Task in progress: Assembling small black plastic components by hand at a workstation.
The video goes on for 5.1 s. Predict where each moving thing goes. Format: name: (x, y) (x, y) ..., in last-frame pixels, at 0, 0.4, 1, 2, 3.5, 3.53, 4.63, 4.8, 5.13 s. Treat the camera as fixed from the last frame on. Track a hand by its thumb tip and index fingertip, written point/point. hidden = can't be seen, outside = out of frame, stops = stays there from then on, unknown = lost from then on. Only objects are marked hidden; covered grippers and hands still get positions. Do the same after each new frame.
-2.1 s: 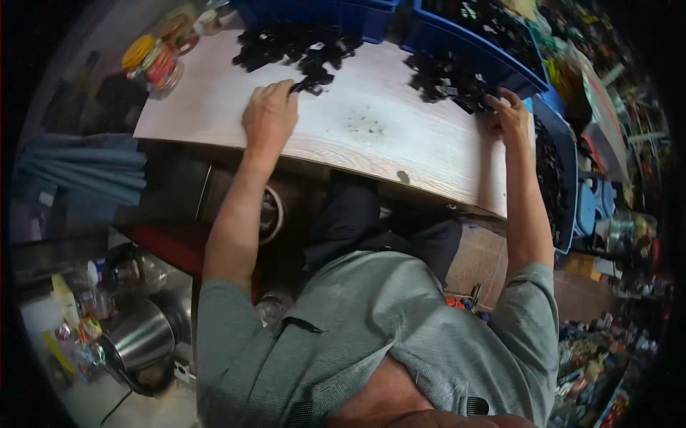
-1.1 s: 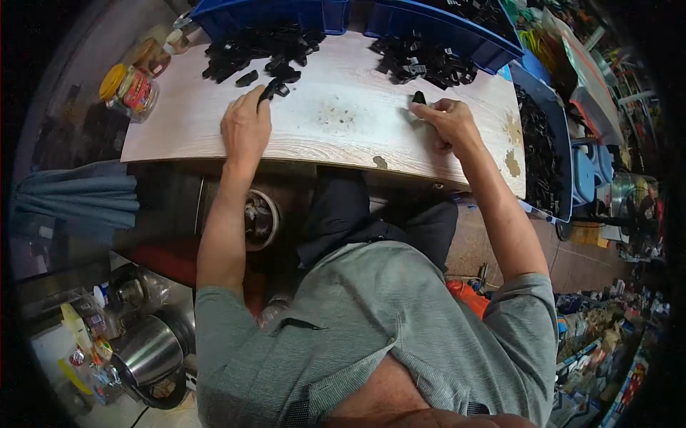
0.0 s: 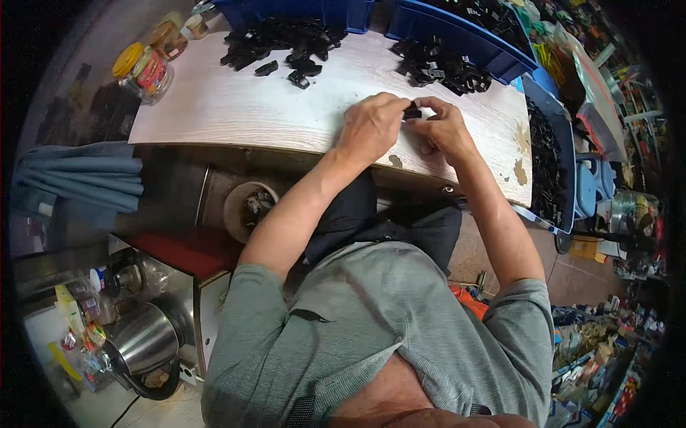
small black plastic piece: (409, 110) (412, 116) (416, 122) (514, 114) hidden hidden hidden hidden hidden
small black plastic housing: (414, 114) (416, 119) (419, 124) (516, 116) hidden hidden hidden hidden hidden
small black plastic piece: (299, 80) (299, 80) (299, 80) (304, 83) (364, 89) (364, 89) (364, 78) (373, 84) (426, 109)
small black plastic housing: hidden hidden hidden hidden (482, 88) (484, 90) (473, 111) (458, 116) (432, 120)
small black plastic piece: (310, 70) (310, 70) (310, 70) (310, 70) (352, 73) (353, 71) (352, 65) stops
left hand: (399, 112)/(403, 99) (405, 115)/(416, 108) (404, 120)/(419, 112) (294, 85)/(298, 72) (357, 93)/(351, 87) (360, 93)/(354, 87) (357, 83)/(354, 74) (365, 91)/(367, 80) (411, 107)/(419, 98)
right hand: (409, 120)/(412, 107) (407, 126)/(410, 114) (407, 128)/(410, 120) (519, 113)/(520, 115) (486, 93)/(488, 96) (487, 95)/(489, 98) (470, 118)/(475, 117) (457, 123)/(462, 118) (431, 129)/(435, 121)

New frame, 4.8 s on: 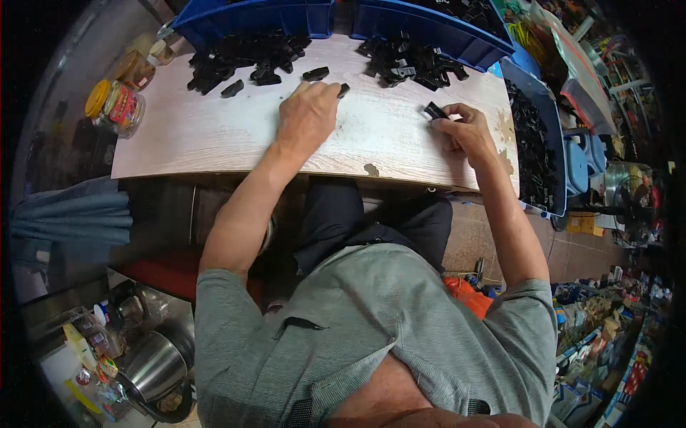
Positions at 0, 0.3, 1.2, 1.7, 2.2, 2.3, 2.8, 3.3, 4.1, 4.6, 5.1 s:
small black plastic piece: (342, 91) (399, 110) (413, 121) (434, 103) hidden hidden hidden hidden hidden hidden hidden
small black plastic housing: (435, 111) (408, 120) (413, 125) (437, 106) hidden hidden hidden hidden hidden hidden hidden
small black plastic piece: (315, 74) (315, 74) (315, 74) (325, 78) (333, 81) (345, 79) (344, 76) (396, 95) (399, 115) (388, 112) (494, 97)
small black plastic housing: hidden hidden hidden hidden (453, 73) (466, 77) (467, 81) (403, 101) (404, 116) (392, 115) (495, 99)
left hand: (335, 98)/(335, 87) (383, 109)/(391, 99) (399, 124)/(416, 113) (324, 80)/(328, 64) (329, 87)/(330, 76) (331, 87)/(333, 76) (344, 85)/(341, 72) (388, 98)/(392, 87) (383, 119)/(397, 106) (361, 101)/(363, 82) (277, 69)/(279, 58)
right hand: (434, 119)/(439, 113) (407, 129)/(411, 119) (406, 129)/(410, 117) (440, 110)/(443, 109) (469, 80)/(479, 82) (462, 77)/(473, 79) (470, 90)/(468, 93) (390, 114)/(396, 112) (384, 124)/(390, 117) (386, 123)/(393, 115) (486, 93)/(488, 96)

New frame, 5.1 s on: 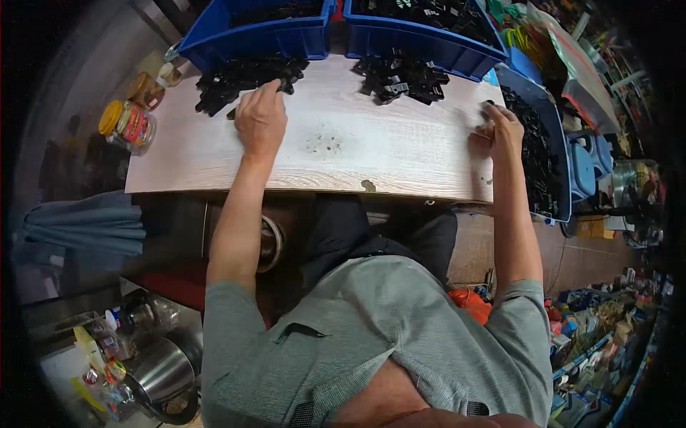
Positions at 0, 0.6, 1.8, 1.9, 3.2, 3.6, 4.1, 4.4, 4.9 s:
small black plastic piece: (284, 87) (344, 116) (369, 126) (372, 125) (423, 130) (476, 96) hidden hidden hidden
small black plastic housing: hidden (437, 91) (428, 119) (427, 118) (425, 133) (478, 99) hidden hidden hidden
small black plastic piece: hidden (273, 106) (273, 106) (273, 106) (273, 106) (276, 107) (299, 93) (307, 110) (320, 117)
left hand: (277, 91)/(278, 80) (339, 118)/(336, 109) (362, 133)/(364, 117) (365, 132)/(367, 116) (401, 137)/(415, 124) (271, 117)/(275, 102) (293, 98)/(292, 91) (294, 98)/(293, 91) (316, 120)/(316, 105)
right hand: (481, 102)/(483, 105) (435, 93)/(439, 95) (436, 121)/(440, 123) (433, 122)/(438, 122) (416, 139)/(420, 129) (476, 105)/(477, 107) (448, 84)/(454, 78) (443, 84)/(449, 74) (445, 94)/(454, 98)

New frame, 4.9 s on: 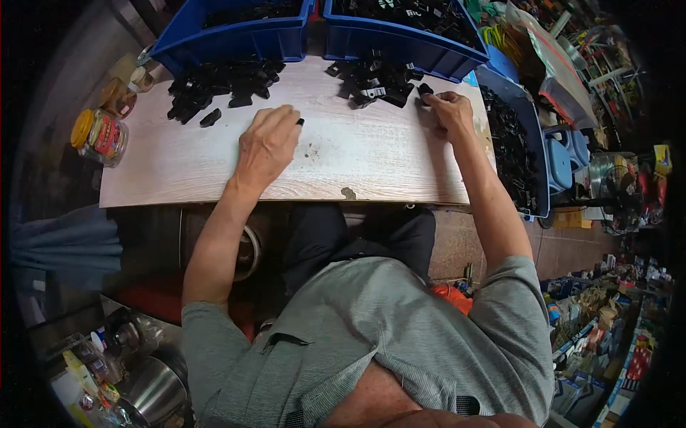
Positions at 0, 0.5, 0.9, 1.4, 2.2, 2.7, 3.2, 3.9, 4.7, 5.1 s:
small black plastic piece: (298, 122) (325, 123) (354, 124) (406, 132) (411, 133) (466, 99) hidden hidden hidden hidden
small black plastic housing: (426, 92) (422, 117) (418, 117) (409, 134) (413, 135) (468, 102) hidden hidden hidden hidden
small black plastic piece: hidden hidden hidden hidden (242, 102) (250, 101) (258, 100) (294, 117) (314, 117) (315, 118)
small black plastic housing: hidden hidden hidden hidden hidden hidden hidden (413, 83) (421, 106) (419, 108)
left hand: (293, 125)/(293, 109) (321, 131)/(320, 115) (350, 129)/(351, 113) (395, 129)/(402, 126) (393, 141)/(404, 130) (245, 105)/(248, 94) (255, 103)/(253, 95) (293, 131)/(295, 124) (308, 125)/(302, 116) (309, 126)/(311, 110)
right hand: (424, 96)/(433, 99) (418, 117)/(425, 124) (416, 125)/(421, 112) (401, 141)/(403, 132) (400, 141)/(402, 131) (467, 105)/(467, 104) (419, 95)/(426, 91) (408, 85)/(413, 79) (430, 111)/(437, 113) (417, 115)/(422, 101)

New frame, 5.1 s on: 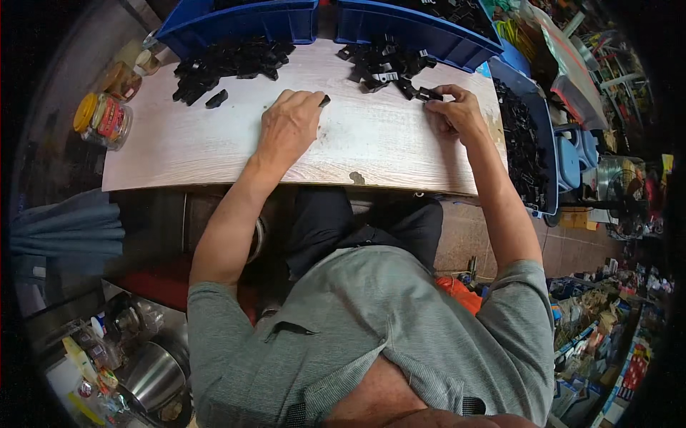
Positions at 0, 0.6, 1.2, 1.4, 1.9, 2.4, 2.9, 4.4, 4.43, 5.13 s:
small black plastic piece: (324, 101) (402, 118) (410, 123) (413, 121) (399, 117) (489, 95) hidden hidden hidden hidden
small black plastic housing: (430, 95) (404, 122) (413, 125) (416, 122) (403, 118) (491, 97) hidden hidden hidden hidden
small black plastic piece: (217, 98) (217, 98) (217, 98) (217, 98) (217, 98) (233, 91) (285, 101) (367, 108) (368, 111) (362, 114)
small black plastic housing: (406, 89) (406, 89) (406, 89) (406, 89) (406, 89) (406, 89) (401, 90) (372, 110) (371, 113) (363, 117)
left hand: (317, 109)/(319, 93) (391, 119)/(397, 107) (396, 127)/(410, 116) (393, 128)/(410, 115) (374, 120)/(383, 103) (231, 96)/(225, 87) (279, 101)/(283, 89) (355, 109)/(360, 95) (356, 112)/(362, 98) (350, 119)/(360, 106)
right hand: (428, 101)/(433, 88) (398, 130)/(401, 119) (402, 132)/(405, 122) (402, 130)/(405, 121) (400, 126)/(405, 117) (491, 95)/(492, 98) (404, 87)/(410, 96) (360, 119)/(369, 114) (360, 121)/(368, 112) (357, 125)/(363, 115)

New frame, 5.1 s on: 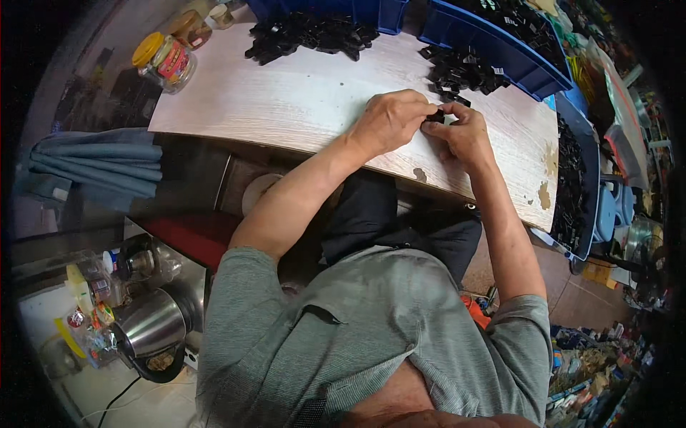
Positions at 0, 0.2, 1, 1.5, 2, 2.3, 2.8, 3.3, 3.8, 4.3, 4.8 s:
small black plastic piece: (434, 114) (438, 118) (442, 111) (544, 135) hidden hidden hidden hidden hidden hidden hidden
small black plastic housing: (436, 118) (439, 120) (445, 114) (545, 138) hidden hidden hidden hidden hidden hidden hidden
small black plastic piece: hidden hidden hidden (335, 67) (390, 91) (430, 98) (442, 108) (442, 106) (431, 103) (434, 110) (426, 109)
small black plastic housing: (457, 100) (457, 100) (457, 100) (457, 100) (458, 102) (444, 105) (445, 112) (446, 112) (437, 106) (436, 111) (431, 110)
left hand: (423, 117)/(435, 107) (424, 118)/(438, 111) (339, 52)/(343, 42) (330, 71)/(332, 61) (384, 95)/(385, 80) (426, 101)/(426, 86) (433, 111)/(436, 99) (432, 108)/(438, 100) (428, 104)/(432, 92) (423, 112)/(433, 102) (417, 108)/(426, 101)
right hand: (426, 125)/(433, 117) (426, 125)/(433, 118) (439, 123)/(448, 119) (547, 132)/(548, 135) (459, 107)/(468, 99) (436, 116)/(451, 125) (435, 123)/(440, 96) (434, 125)/(448, 107) (434, 121)/(435, 91) (428, 120)/(435, 107) (422, 121)/(429, 110)

